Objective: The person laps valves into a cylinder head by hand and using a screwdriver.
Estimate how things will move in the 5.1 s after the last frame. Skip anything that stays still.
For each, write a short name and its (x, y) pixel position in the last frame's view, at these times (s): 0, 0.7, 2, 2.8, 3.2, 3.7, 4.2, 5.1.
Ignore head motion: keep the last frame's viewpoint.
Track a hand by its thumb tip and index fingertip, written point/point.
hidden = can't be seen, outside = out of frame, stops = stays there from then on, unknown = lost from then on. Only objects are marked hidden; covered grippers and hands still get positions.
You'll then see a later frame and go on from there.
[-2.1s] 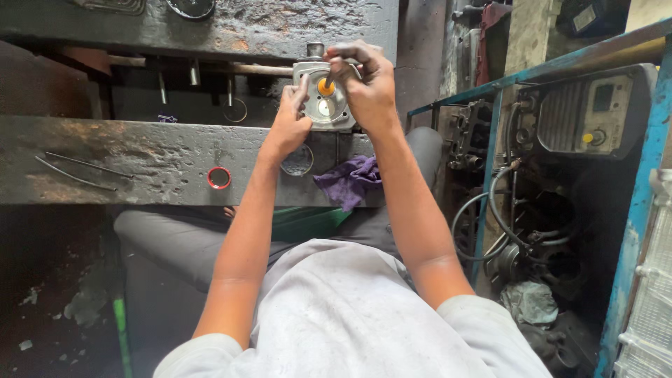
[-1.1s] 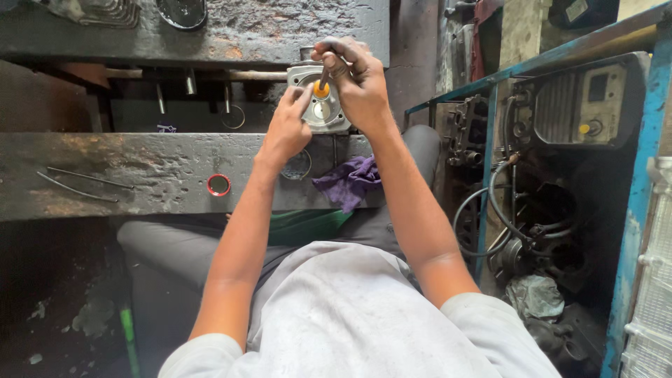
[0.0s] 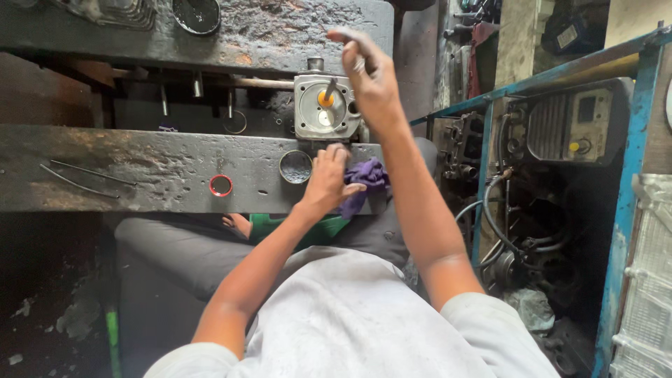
left hand: (361, 188)/(347, 156) (319, 32)/(334, 7) (298, 38)/(333, 11) (317, 64)/(335, 44) (330, 102)/(336, 57) (311, 48)/(328, 12) (309, 25)/outside (301, 29)/outside
right hand: (344, 50)/(333, 39) (356, 67)/(353, 46) (338, 81)/(338, 56) (362, 46)/(355, 27) (371, 31)/(375, 16) (350, 69)/(339, 51) (336, 86)/(338, 64) (342, 92)/(345, 67)

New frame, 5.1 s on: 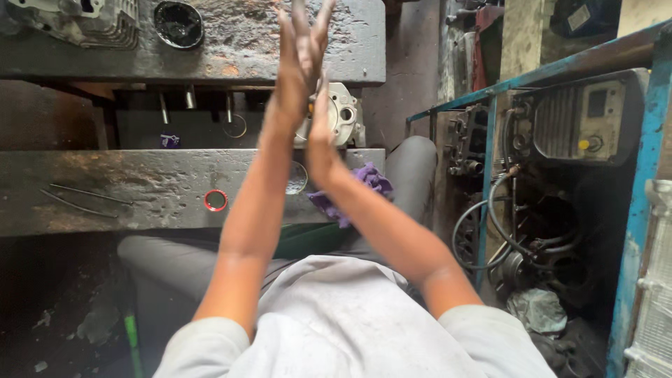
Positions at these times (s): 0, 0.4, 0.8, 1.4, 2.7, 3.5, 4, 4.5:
left hand: (283, 32)/outside (291, 154)/(289, 116) (199, 139)/(215, 124) (217, 132)/(219, 139) (319, 52)/(323, 25) (307, 72)/(317, 41) (272, 42)/(300, 43) (237, 169)/(256, 133)
right hand: (333, 94)/(337, 65) outside (345, 27)/(342, 76) (297, 40)/(314, 83) (335, 54)/(322, 30) (357, 60)/(359, 35) (322, 90)/(317, 68) unknown

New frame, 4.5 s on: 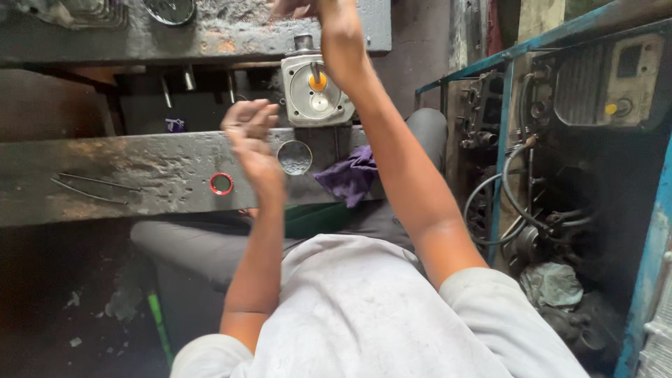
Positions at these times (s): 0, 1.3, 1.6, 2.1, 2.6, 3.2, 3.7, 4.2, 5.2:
valve lapping stick with orange suction cup: (316, 75) (314, 71) (310, 59) (313, 66) (315, 72) stops
left hand: (235, 136)/(253, 98) outside (340, 79)/(314, 21) outside (250, 128)/(256, 85) (267, 101)/(274, 67) (327, 77)/(318, 20) (292, 44)/outside (295, 149)/(282, 103)

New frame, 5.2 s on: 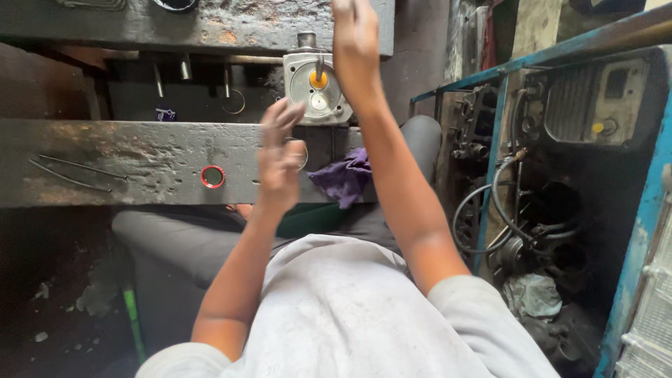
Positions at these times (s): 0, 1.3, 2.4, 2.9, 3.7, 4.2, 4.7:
valve lapping stick with orange suction cup: (319, 71) (323, 57) (317, 66) (320, 70) (318, 61) (318, 70) (309, 72)
left hand: (297, 143)/(285, 98) (103, 219)/(108, 208) (289, 86)/(281, 77) (293, 92)/(281, 82) (289, 81)/(274, 70) (293, 87)/(277, 76) (238, 62)/(250, 60)
right hand: (327, 6)/outside (331, 39)/(323, 41) (318, 53)/(313, 44) (309, 59)/(332, 50) (326, 51)/(322, 43) (300, 64)/(332, 51) outside/(316, 42)

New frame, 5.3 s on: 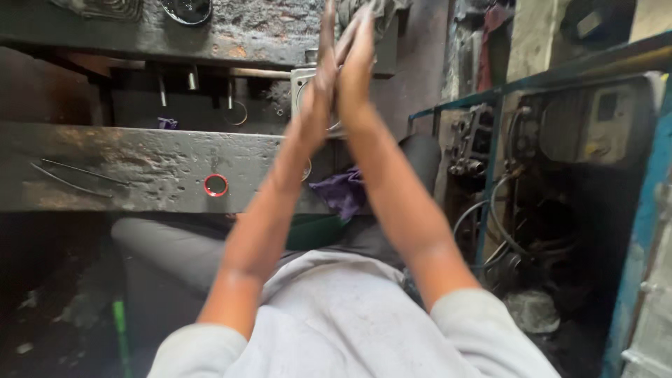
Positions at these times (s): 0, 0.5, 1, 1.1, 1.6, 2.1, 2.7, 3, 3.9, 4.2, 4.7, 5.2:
left hand: (327, 75)/(331, 23) (369, 116)/(344, 52) (355, 88)/(338, 40) (333, 59)/(327, 18) (312, 38)/outside (277, 148)/(250, 116) (311, 197)/(300, 163) (311, 195)/(301, 165) (302, 127)/(303, 84) (312, 117)/(313, 84) (308, 117)/(314, 77) (305, 111)/(316, 71)
right hand: (373, 19)/(364, 2) (364, 16)/(353, 1) (377, 9)/(349, 8) (350, 37)/(324, 38) (328, 71)/(334, 41) (336, 18)/(335, 27) (341, 44)/(343, 48) (340, 41)/(340, 52) (338, 65)/(335, 58) (338, 65)/(331, 61) (339, 58)/(336, 48) (336, 52)/(335, 44)

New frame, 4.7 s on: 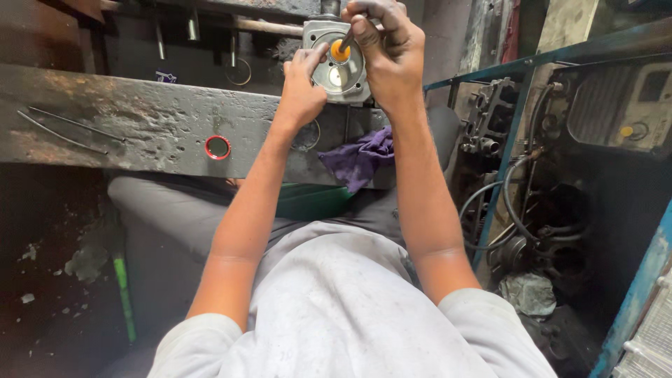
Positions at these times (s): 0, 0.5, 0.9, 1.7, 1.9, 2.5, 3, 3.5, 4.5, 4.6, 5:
left hand: (318, 87)/(326, 43) (315, 80)/(328, 36) (320, 82)/(329, 38) (316, 84)/(327, 41) (319, 83)/(327, 41) (333, 118)/(337, 82) (371, 151)/(370, 137) (339, 123)/(328, 105) (363, 24)/outside (357, 12)/outside (338, 21)/outside
right hand: (357, 20)/(354, 8) (354, 13)/(353, 4) (345, 17)/(360, 10) (348, 19)/(344, 11) (337, 25)/(342, 16) (340, 12)/(356, 10) (329, 20)/(340, 16) outside/(353, 31) outside/(372, 7) outside/(359, 20) (351, 15)/(343, 35)

